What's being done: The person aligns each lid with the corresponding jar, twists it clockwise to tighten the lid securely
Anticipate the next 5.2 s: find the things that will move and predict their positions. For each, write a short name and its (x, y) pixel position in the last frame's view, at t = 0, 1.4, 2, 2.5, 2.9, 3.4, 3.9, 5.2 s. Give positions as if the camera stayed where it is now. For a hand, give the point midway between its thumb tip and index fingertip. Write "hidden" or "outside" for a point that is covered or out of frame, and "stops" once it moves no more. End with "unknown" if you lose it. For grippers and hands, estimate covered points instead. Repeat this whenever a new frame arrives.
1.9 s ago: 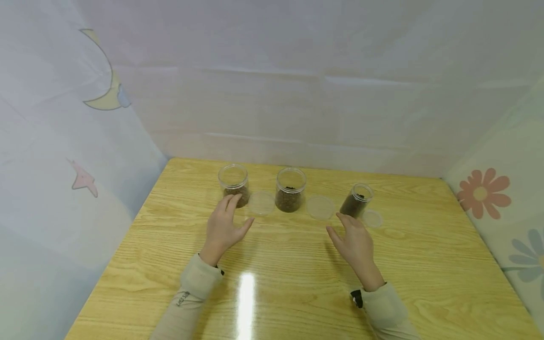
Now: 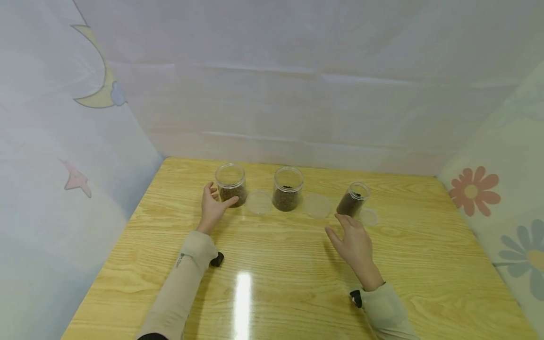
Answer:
right hand: (337, 224) (336, 225) (313, 224) (298, 223) (288, 221) (278, 221) (268, 217) (256, 208)

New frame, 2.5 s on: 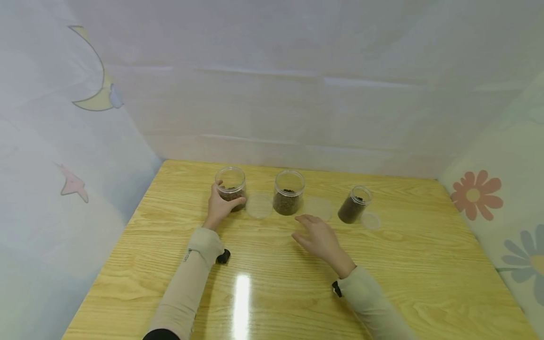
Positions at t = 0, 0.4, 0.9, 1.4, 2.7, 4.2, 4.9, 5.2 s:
right hand: (299, 227) (289, 226) (279, 225) (268, 221) (257, 212) stops

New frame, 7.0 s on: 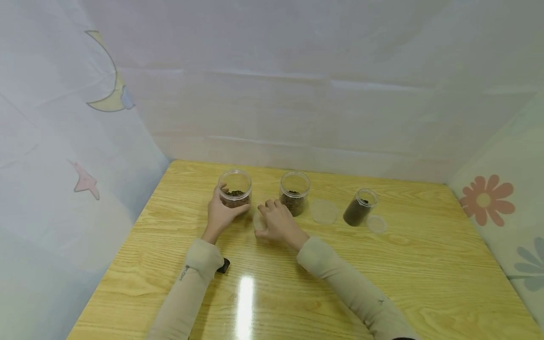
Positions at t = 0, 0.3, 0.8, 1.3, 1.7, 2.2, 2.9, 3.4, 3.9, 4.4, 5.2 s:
wide clear jar with dark contents: (235, 192) (236, 194) (237, 197) (239, 202) (243, 207) (249, 211) (256, 215) (263, 217) (272, 220) (278, 223) (286, 225)
large clear plastic lid: (263, 221) (264, 223) (267, 224) (272, 227) (278, 229) (284, 231) (292, 233) (300, 235) (309, 235) (319, 234) (328, 234)
left hand: (242, 194) (243, 196) (243, 200) (246, 205) (250, 210) (255, 214) (263, 217) (269, 219) (277, 223) (284, 225) (291, 227)
right hand: (262, 221) (263, 222) (268, 223) (273, 224) (278, 226) (286, 228) (293, 230) (301, 233) (309, 233) (319, 233) (330, 233)

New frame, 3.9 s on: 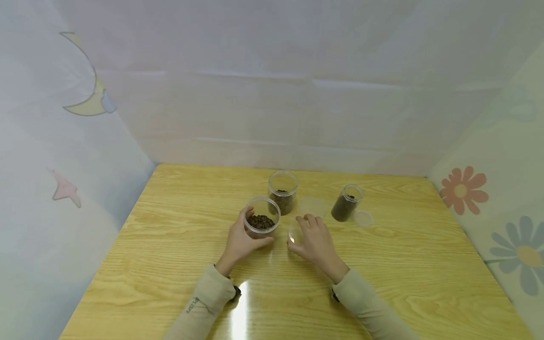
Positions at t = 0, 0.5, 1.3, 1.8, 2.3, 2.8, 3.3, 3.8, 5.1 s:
wide clear jar with dark contents: (262, 220) (268, 222) (276, 224) (279, 226) (282, 227) (285, 228) stops
large clear plastic lid: (299, 232) (308, 232) (317, 231) (320, 233) (323, 235) (324, 235) (325, 233) (327, 230) (324, 227)
left hand: (267, 222) (274, 224) (281, 226) (284, 228) (287, 230) (288, 233) stops
right hand: (298, 231) (309, 230) (319, 230) (321, 232) (323, 234) (325, 235) (327, 231) (328, 229) (321, 228)

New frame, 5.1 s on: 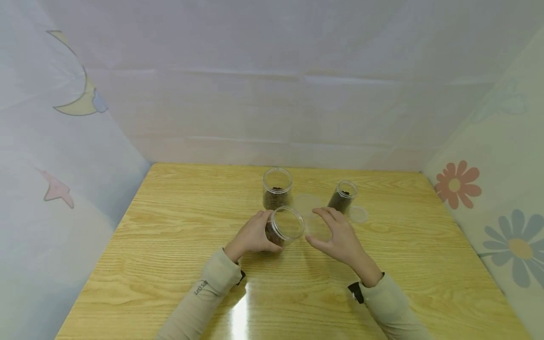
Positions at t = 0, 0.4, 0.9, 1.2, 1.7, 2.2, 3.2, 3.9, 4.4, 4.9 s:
large clear plastic lid: (318, 225) (313, 223) (307, 220) (304, 220) (299, 220) stops
right hand: (315, 225) (310, 222) (304, 220) (300, 220) (296, 220) stops

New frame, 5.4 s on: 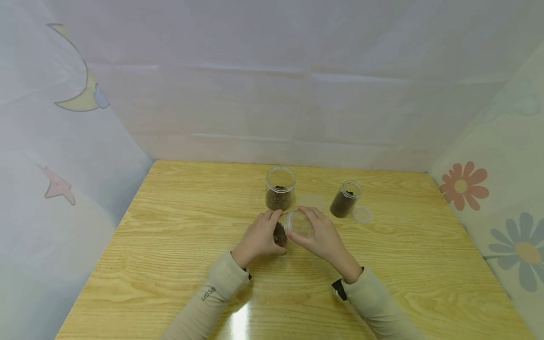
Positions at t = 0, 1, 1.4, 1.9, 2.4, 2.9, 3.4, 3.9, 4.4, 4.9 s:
right hand: (297, 221) (299, 219) (300, 222) (301, 232) (301, 233) (301, 230) (300, 227) (301, 224) stops

